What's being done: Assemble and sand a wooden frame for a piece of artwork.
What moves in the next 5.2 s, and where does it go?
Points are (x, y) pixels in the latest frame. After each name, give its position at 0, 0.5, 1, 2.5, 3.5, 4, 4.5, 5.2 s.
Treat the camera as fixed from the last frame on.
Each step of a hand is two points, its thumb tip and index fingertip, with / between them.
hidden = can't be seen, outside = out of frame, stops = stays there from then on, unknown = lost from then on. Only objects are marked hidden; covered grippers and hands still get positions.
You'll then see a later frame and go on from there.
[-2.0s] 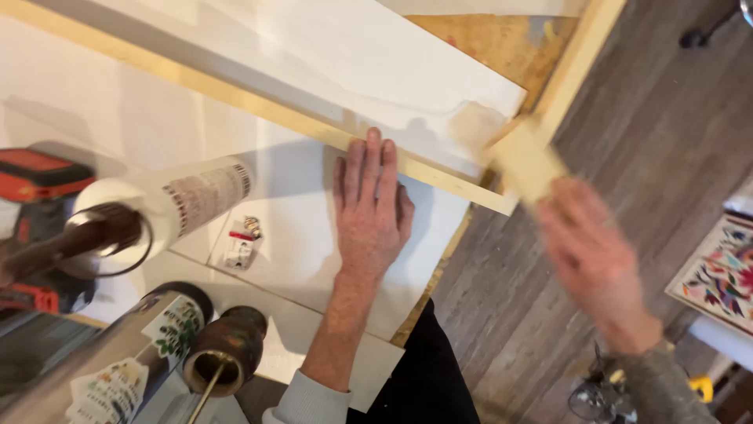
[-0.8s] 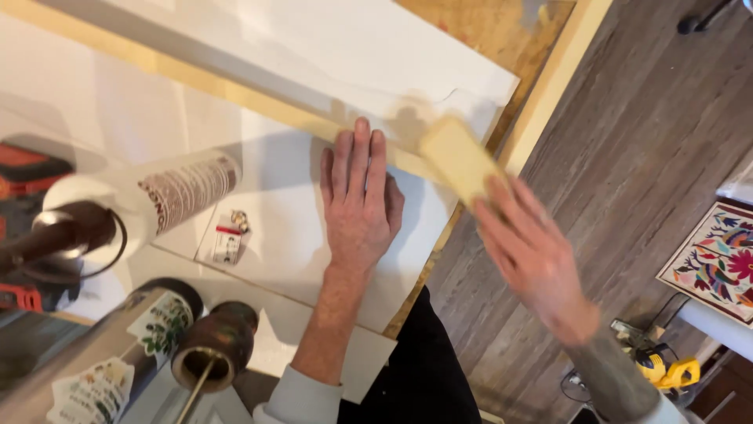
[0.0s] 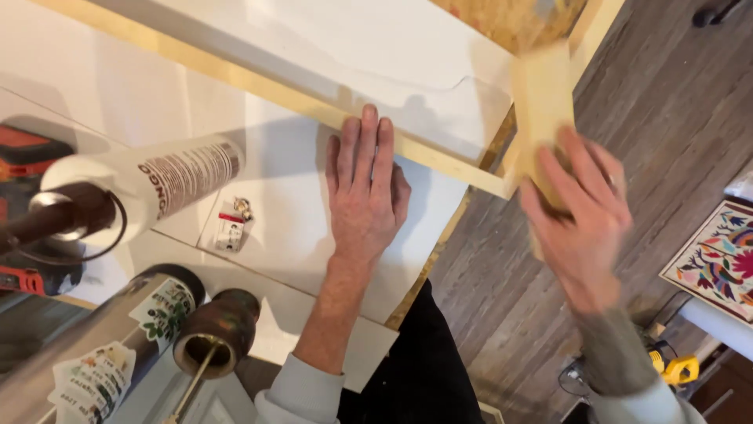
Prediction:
pale yellow sanding block: (545, 135) (496, 181) (530, 139) (558, 156) (539, 133) (506, 190) (524, 136) (486, 177)
right hand: (514, 183)/(525, 158) (495, 227)/(504, 200) (497, 193)/(509, 166) (541, 207)/(546, 188) (527, 201)/(528, 182) (525, 224)/(527, 218) (511, 195)/(516, 185) (507, 238)/(508, 214)

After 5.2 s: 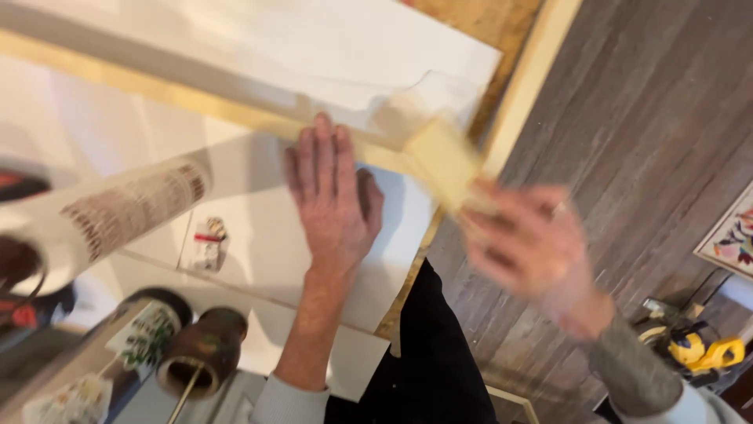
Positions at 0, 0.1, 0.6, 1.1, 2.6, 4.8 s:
pale yellow sanding block: (456, 177) (496, 232) (545, 298) (549, 307) outside outside
left hand: (363, 173)/(340, 128) (372, 174)/(345, 129) (413, 213)/(392, 172) (543, 295)/(561, 250) (619, 28)/(593, 29) unknown
right hand: (485, 240)/(481, 215) (509, 285)/(511, 256) (542, 324)/(551, 307) (541, 329)/(552, 313) outside unknown

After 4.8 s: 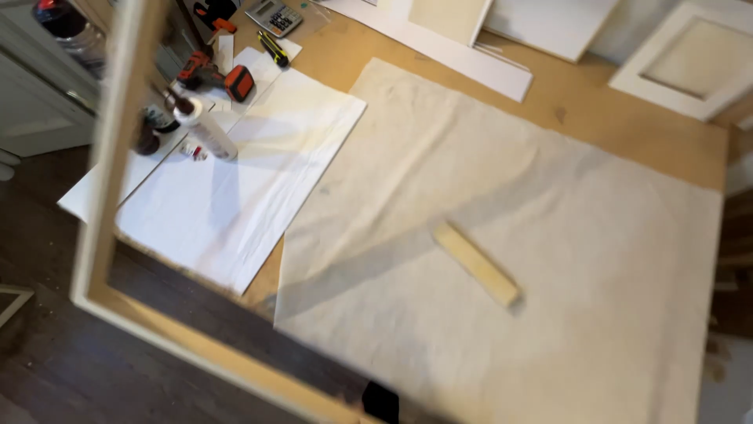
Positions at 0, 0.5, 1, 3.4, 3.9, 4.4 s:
large light wooden frame: hidden outside outside (483, 266) (439, 227) (439, 227)

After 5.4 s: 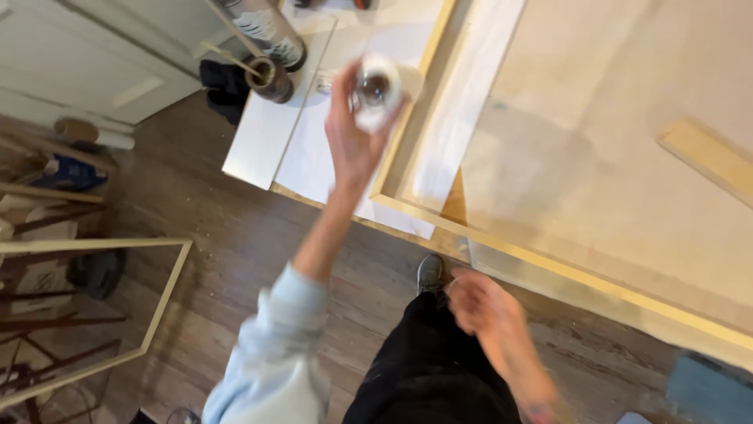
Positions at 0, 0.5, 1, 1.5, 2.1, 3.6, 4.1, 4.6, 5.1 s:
white glue bottle with brown nozzle: (376, 92) (520, 283) (389, 243) (392, 255) (349, 312) hidden hidden (349, 251) (348, 251)
left hand: (407, 97)/(362, 54) (423, 297)/(433, 272) (316, 219)/(324, 210) (335, 204)/(356, 192) (359, 172)/(362, 182) (346, 260)/(351, 267) (317, 237)/(326, 236) (335, 201)/(350, 183) (336, 192)/(352, 181)
right hand: (497, 283)/(464, 275) (526, 292)/(505, 264) (393, 270)/(402, 253) (387, 281)/(406, 268) (344, 331)/(363, 311) unknown

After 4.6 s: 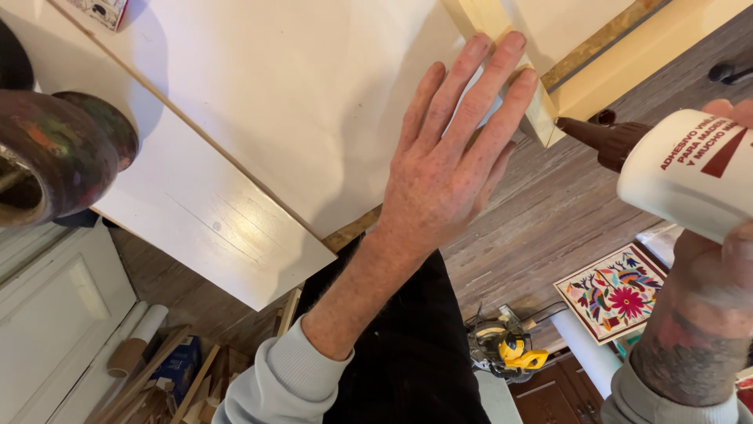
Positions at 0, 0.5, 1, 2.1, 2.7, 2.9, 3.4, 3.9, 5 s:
white glue bottle with brown nozzle: (694, 174) (687, 177) (723, 204) (696, 226) (751, 265) outside outside outside hidden
left hand: (503, 143)/(523, 81) (486, 131)/(522, 74) (495, 137)/(527, 74) (485, 132)/(522, 78) (462, 131)/(526, 76) (464, 147)/(530, 82) (602, 123)/(689, 36) unknown
right hand: (732, 230)/(736, 144) (735, 231)/(737, 138) (701, 243)/outside (657, 273)/outside outside outside outside unknown

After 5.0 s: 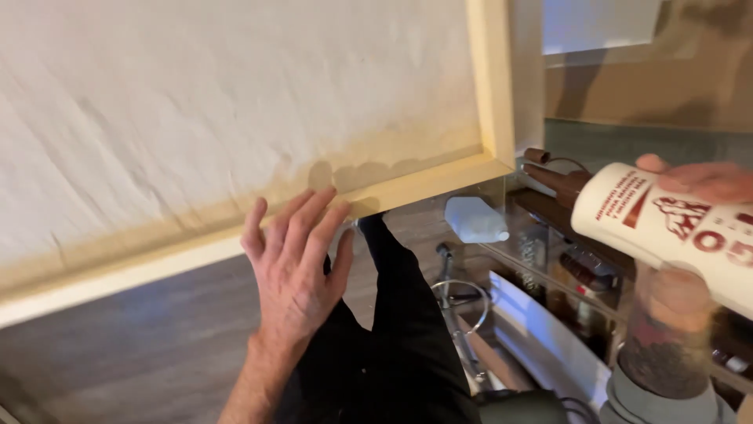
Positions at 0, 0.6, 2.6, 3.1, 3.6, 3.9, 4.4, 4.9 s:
white glue bottle with brown nozzle: (668, 226) (649, 204) hidden hidden hidden (709, 266) outside hidden
left hand: (345, 236)/(339, 202) (350, 224)/(346, 211) (360, 231)/(348, 213) (358, 232)/(345, 212) (360, 234)/(344, 209) (440, 390)/(424, 330) outside unknown
right hand: (671, 265)/(710, 207) (662, 255)/(684, 184) unknown

